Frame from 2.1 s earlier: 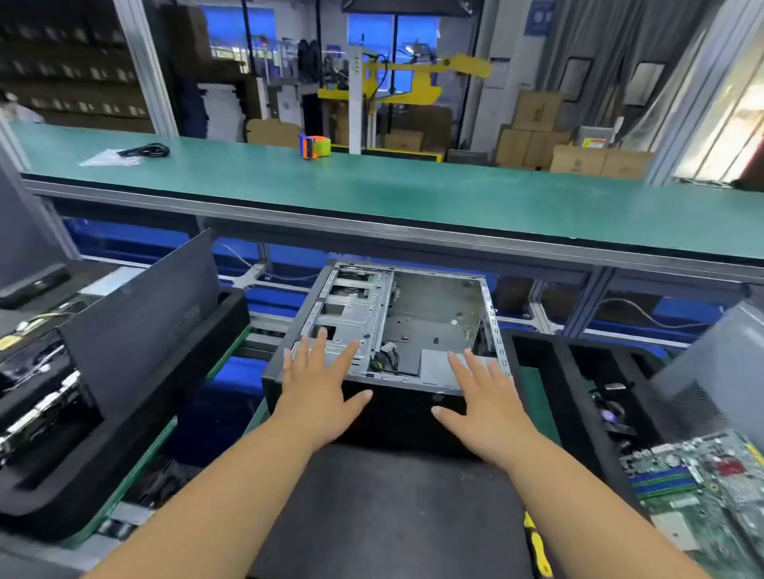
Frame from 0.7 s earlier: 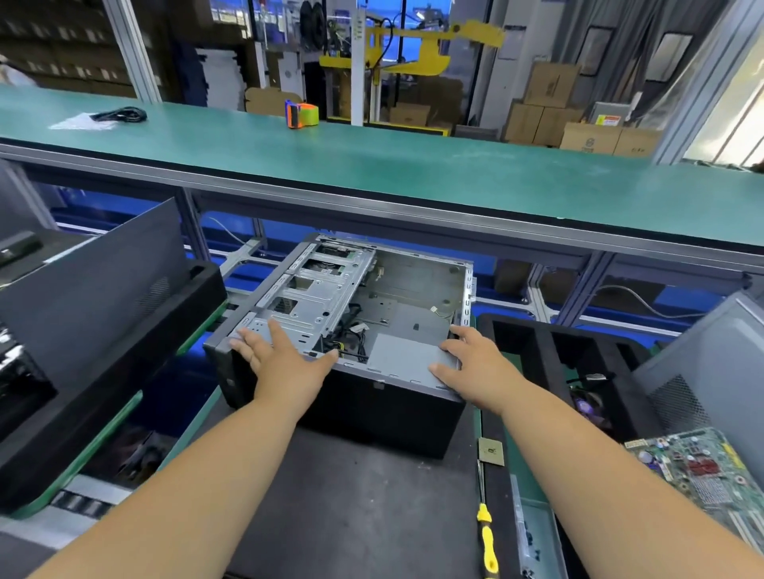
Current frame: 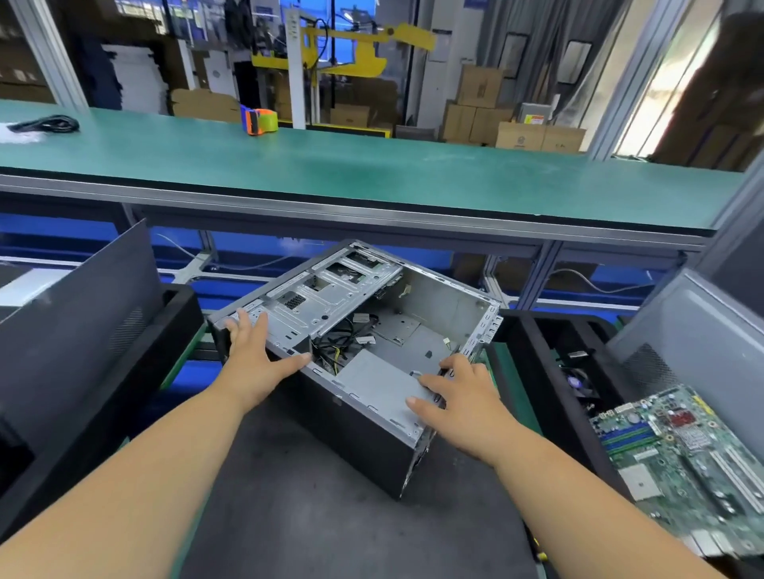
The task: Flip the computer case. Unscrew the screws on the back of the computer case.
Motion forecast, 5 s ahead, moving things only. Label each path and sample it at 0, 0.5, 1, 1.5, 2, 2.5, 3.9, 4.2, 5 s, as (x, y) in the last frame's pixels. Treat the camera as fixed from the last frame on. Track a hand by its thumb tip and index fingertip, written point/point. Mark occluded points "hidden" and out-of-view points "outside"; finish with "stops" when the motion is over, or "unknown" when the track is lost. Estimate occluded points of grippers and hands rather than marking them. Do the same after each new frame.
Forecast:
open computer case: (364, 349) (362, 354) (388, 361) (421, 370) (420, 369) (409, 371) (402, 379) (399, 377) (394, 370)
yellow and black screwdriver: (534, 540) (534, 540) (534, 540) (534, 540) (534, 540) (534, 540) (530, 510) (547, 491) (515, 395)
left hand: (310, 356)/(264, 312) (377, 397)/(312, 353) (407, 420)/(340, 375) (357, 439)/(328, 371) (399, 412)/(360, 375) (347, 408)/(323, 365) (411, 427)/(413, 401) (406, 423)/(411, 396) (405, 411)/(412, 393)
right hand: (410, 397)/(416, 380) (478, 360)/(470, 316) (466, 355)/(481, 344) (487, 381)/(476, 361) (511, 368)/(501, 356) (503, 396)/(490, 372) (524, 503)/(528, 488) (538, 483)/(549, 488) (497, 419)/(493, 396)

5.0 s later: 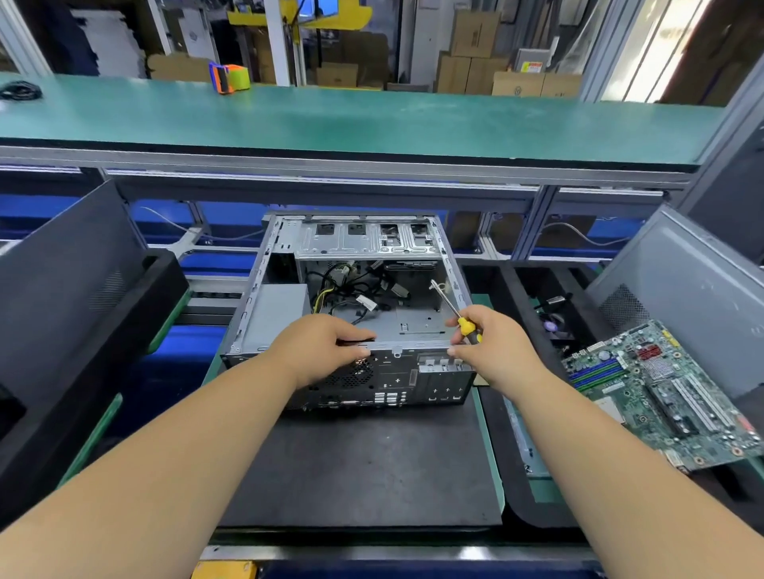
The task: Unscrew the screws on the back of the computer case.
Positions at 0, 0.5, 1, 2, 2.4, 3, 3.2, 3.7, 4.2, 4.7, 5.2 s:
yellow and black screwdriver: (464, 324) (475, 302) (423, 373) (416, 390) (414, 390) (418, 393) (417, 393) (406, 395) (404, 396) (409, 391) (401, 393)
left hand: (365, 348)/(373, 332) (388, 338)/(390, 323) (378, 335)/(394, 317) (388, 335)/(392, 318) (386, 332)/(392, 318) (385, 334)/(391, 322) (385, 334)/(391, 322) (385, 334)/(392, 320) (383, 336)/(395, 315) (382, 336)/(387, 323) (382, 335)/(391, 322)
right hand: (454, 352)/(448, 329) (470, 323)/(466, 310) (421, 378)/(419, 370) (414, 384)/(413, 386) (413, 383)/(409, 383) (415, 382)/(410, 383) (415, 383)/(411, 384) (402, 381)/(386, 396) (389, 377)/(397, 393) (404, 377)/(390, 396) (402, 386)/(384, 403)

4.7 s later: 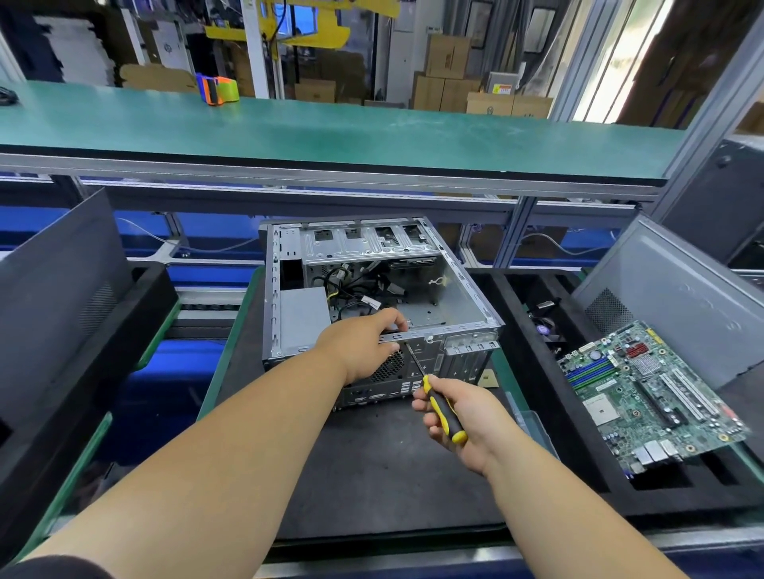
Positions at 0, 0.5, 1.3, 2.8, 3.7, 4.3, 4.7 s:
right hand: (424, 379)/(412, 398) (423, 387)/(408, 405) (422, 388)/(407, 404) (408, 391)/(413, 399) (417, 391)/(435, 394) (415, 387)/(416, 401) (430, 383)/(419, 402)

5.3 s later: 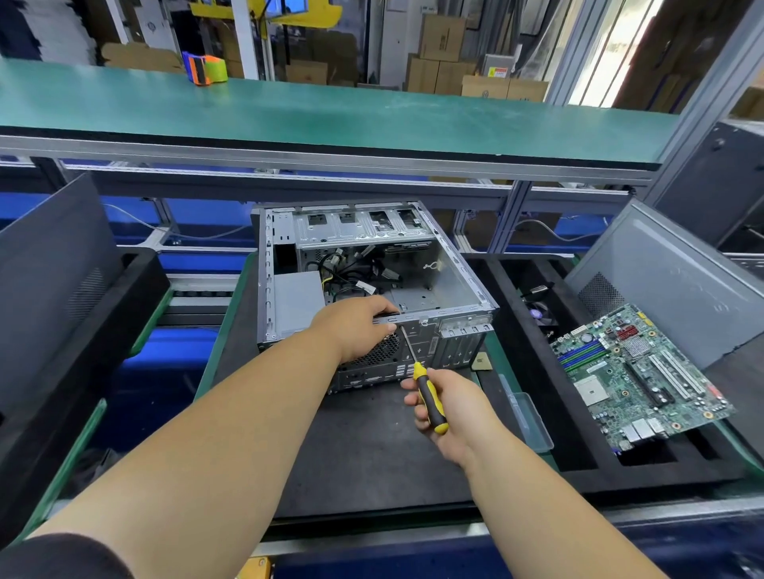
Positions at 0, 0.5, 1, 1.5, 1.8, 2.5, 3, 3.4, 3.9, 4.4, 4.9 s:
right hand: (424, 373)/(402, 388) (413, 371)/(410, 385) (422, 370)/(413, 389) (420, 372)/(412, 383) (421, 375)/(415, 379) (424, 376)/(416, 381) (425, 380)/(409, 382) (421, 370)/(414, 381) (418, 379)/(418, 381) stops

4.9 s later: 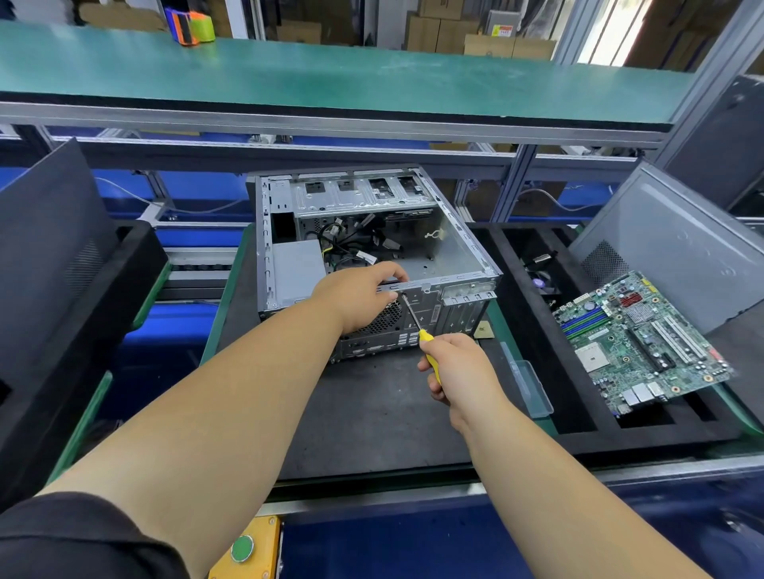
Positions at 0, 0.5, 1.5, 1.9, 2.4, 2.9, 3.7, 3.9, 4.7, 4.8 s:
left hand: (394, 288)/(404, 279) (394, 289)/(404, 281) (401, 285)/(399, 285) (405, 271)/(397, 281) (389, 274)/(391, 282) (397, 276)/(401, 283) (390, 277)/(398, 284) stops
right hand: (425, 343)/(423, 346) (427, 341)/(412, 350) (425, 344)/(417, 347) (420, 341)/(416, 347) (423, 343)/(408, 349) (422, 340)/(434, 342) (418, 337)/(406, 348) (415, 338)/(413, 348) (422, 340)/(411, 359) (421, 340)/(414, 358)

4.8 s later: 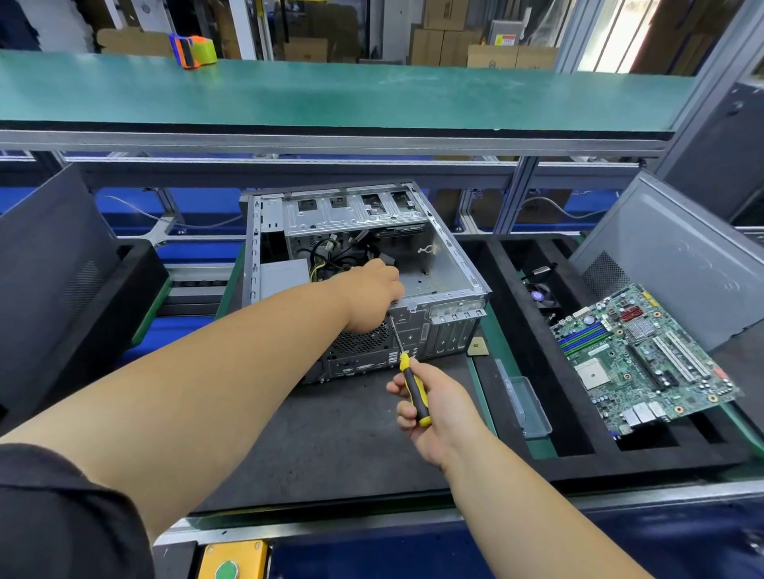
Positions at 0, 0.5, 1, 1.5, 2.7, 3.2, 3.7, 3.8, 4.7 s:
left hand: (371, 298)/(387, 302) (372, 300)/(385, 305) (372, 299)/(386, 304) (372, 299)/(384, 303) (390, 317)/(399, 318) stops
right hand: (405, 362)/(396, 382) (402, 360)/(418, 377) (404, 361)/(388, 380) (411, 364)/(428, 388) (406, 366)/(394, 378) (411, 366)/(419, 379) (401, 368)/(420, 369) (406, 353)/(404, 375) (411, 377)/(402, 382)

